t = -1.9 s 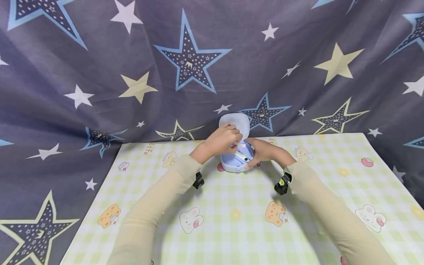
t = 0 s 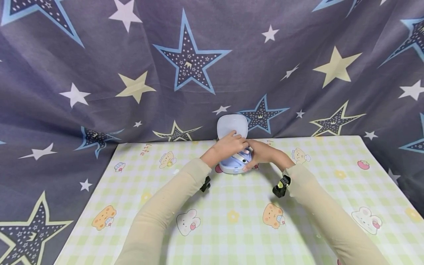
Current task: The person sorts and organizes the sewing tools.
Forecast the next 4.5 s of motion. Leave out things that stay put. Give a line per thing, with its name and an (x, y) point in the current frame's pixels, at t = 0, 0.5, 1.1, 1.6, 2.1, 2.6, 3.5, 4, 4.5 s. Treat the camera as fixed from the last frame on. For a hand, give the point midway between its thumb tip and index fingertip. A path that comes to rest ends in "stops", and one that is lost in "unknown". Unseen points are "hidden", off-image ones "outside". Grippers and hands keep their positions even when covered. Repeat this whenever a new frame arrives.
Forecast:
left hand: (237, 147) (238, 147) (237, 146) (234, 145) (212, 140) (177, 147) (163, 163) stops

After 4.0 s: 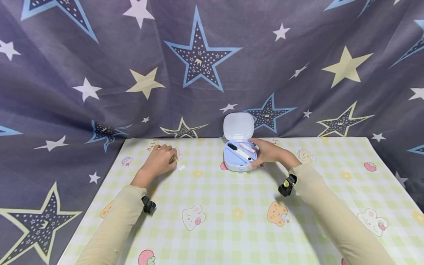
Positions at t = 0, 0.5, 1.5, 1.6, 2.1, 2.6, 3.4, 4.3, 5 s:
small gold thimble: (175, 158) (175, 158) (176, 158) (178, 157) (196, 155) (220, 155) hidden hidden hidden
left hand: (170, 159) (170, 160) (171, 158) (172, 158) (191, 154) (214, 154) (223, 149) stops

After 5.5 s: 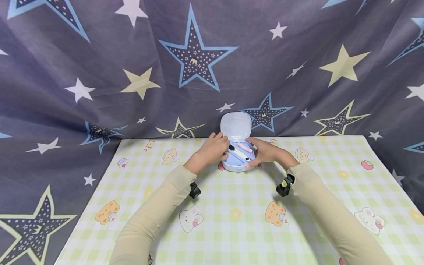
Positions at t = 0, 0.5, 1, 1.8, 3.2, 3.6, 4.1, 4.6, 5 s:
small white needle threader: (178, 168) (178, 168) (178, 168) (178, 168) (178, 168) (177, 168) (180, 168) (187, 164) (197, 166)
left hand: (221, 151) (221, 151) (221, 152) (199, 148) (167, 172) (167, 172) (167, 170) (174, 164) (186, 160)

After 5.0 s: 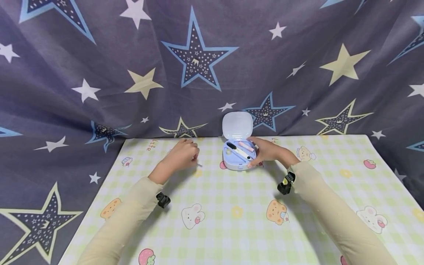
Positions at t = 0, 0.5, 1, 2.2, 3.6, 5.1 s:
small white needle threader: (199, 165) (201, 162) hidden hidden (203, 164) (223, 154)
left hand: (188, 158) (192, 161) (191, 168) (193, 166) (193, 164) (212, 153)

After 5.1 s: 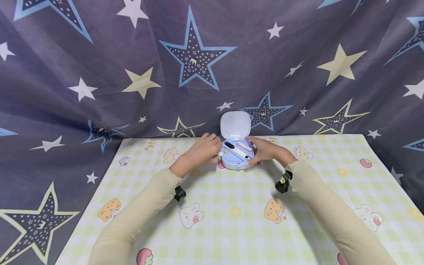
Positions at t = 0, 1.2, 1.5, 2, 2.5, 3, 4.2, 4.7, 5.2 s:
small white needle threader: (221, 154) hidden hidden hidden hidden hidden (236, 160) stops
left hand: (210, 152) (232, 154) (231, 155) (229, 157) (231, 155) (230, 154) (213, 131) (220, 142) (223, 155)
right hand: (240, 150) (240, 150) (239, 151) (240, 151) (239, 151) (238, 151) (244, 131) (236, 139) (232, 151)

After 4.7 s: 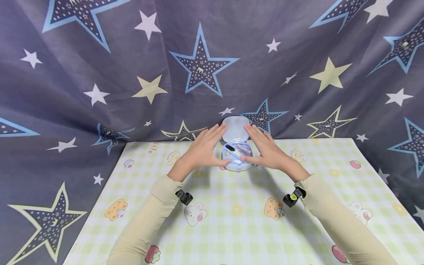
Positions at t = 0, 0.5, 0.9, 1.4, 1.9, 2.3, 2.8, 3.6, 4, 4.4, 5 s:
left hand: (223, 143) (226, 156) (226, 162) (226, 162) (221, 152) (218, 147) (220, 147) (222, 141) (221, 131) stops
right hand: (238, 141) (234, 152) (235, 161) unknown

